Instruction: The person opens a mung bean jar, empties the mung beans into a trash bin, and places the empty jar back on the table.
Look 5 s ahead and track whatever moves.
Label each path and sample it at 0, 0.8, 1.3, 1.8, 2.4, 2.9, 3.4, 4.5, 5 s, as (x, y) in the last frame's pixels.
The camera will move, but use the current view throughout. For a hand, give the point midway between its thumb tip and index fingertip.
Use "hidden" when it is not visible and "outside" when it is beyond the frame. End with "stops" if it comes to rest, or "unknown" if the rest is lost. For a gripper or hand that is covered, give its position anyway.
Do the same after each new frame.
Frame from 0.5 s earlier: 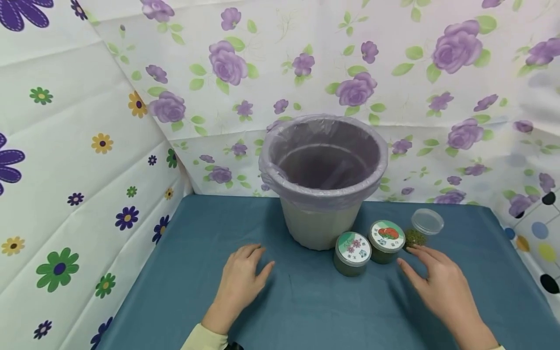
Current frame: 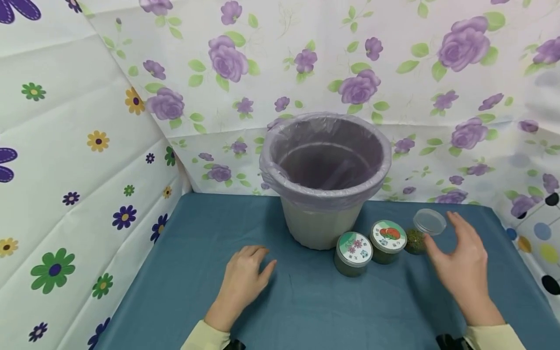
clear plastic jar of mung beans: (423, 232) (422, 233) (431, 237) (434, 235) (363, 255) (340, 268) (342, 272) (341, 279) (338, 277)
clear round plastic lid: (430, 221) (429, 221) (442, 225) (438, 218) (355, 245) (327, 263) (323, 265) (319, 269) (317, 266)
left hand: (271, 255) (279, 257) (279, 258) (278, 257) (303, 247) (328, 257) (328, 262) (323, 263) (322, 261)
right hand: (428, 223) (418, 224) (424, 230) (422, 221) (349, 248) (328, 266) (332, 268) (331, 278) (328, 277)

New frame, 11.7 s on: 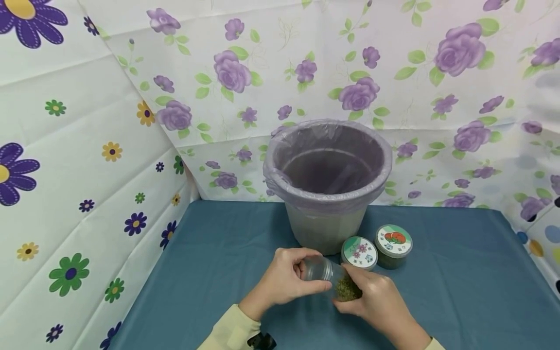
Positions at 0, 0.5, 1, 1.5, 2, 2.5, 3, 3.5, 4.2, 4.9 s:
clear round plastic lid: (318, 271) (320, 264) (318, 266) (318, 266) (319, 267) (319, 267) (318, 266) (319, 268) (319, 267) (305, 261)
left hand: (322, 267) (321, 259) (317, 262) (316, 262) (318, 259) (318, 260) (318, 261) (318, 262) (319, 262) (312, 256)

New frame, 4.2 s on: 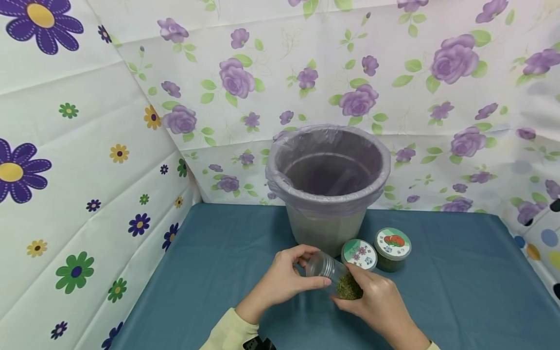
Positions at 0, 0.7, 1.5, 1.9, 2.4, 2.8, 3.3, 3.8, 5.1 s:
clear plastic jar of mung beans: (339, 279) (344, 275) (350, 269) (352, 266) (352, 265) (351, 265) (349, 265) (356, 261) (425, 199)
clear round plastic lid: (319, 267) (306, 262) (275, 248) (263, 249) (257, 247) (256, 248) stops
left hand: (320, 262) (313, 257) (280, 245) (265, 243) (258, 240) (257, 241) (254, 249) (253, 252) (253, 186)
right hand: (334, 280) (338, 275) (343, 268) (346, 264) (346, 264) (346, 265) (344, 265) (350, 261) (409, 214)

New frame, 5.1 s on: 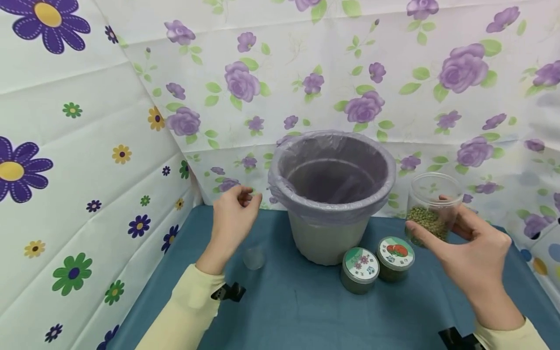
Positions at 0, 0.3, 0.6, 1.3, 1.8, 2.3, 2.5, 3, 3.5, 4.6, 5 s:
clear plastic jar of mung beans: (432, 209) (435, 204) (437, 202) (444, 192) (444, 179) (430, 159) (427, 155) (416, 143) (414, 141) (395, 142) (394, 142)
left hand: (255, 191) (259, 161) (273, 154) (278, 164) (276, 167) stops
right hand: (416, 223) (418, 217) (421, 216) (427, 209) (432, 198) (419, 170) (418, 166) (411, 149) (412, 146) (396, 145) (396, 146)

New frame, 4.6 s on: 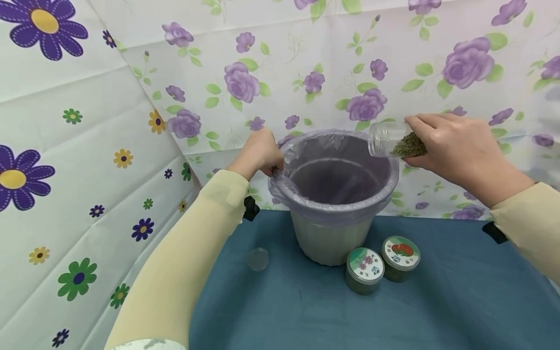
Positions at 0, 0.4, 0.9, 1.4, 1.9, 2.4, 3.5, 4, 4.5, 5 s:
clear plastic jar of mung beans: (398, 140) (397, 141) (392, 142) (392, 141) (391, 142) (389, 142) (387, 141) stops
right hand: (400, 144) (399, 144) (394, 144) (394, 142) (394, 141) (392, 143) stops

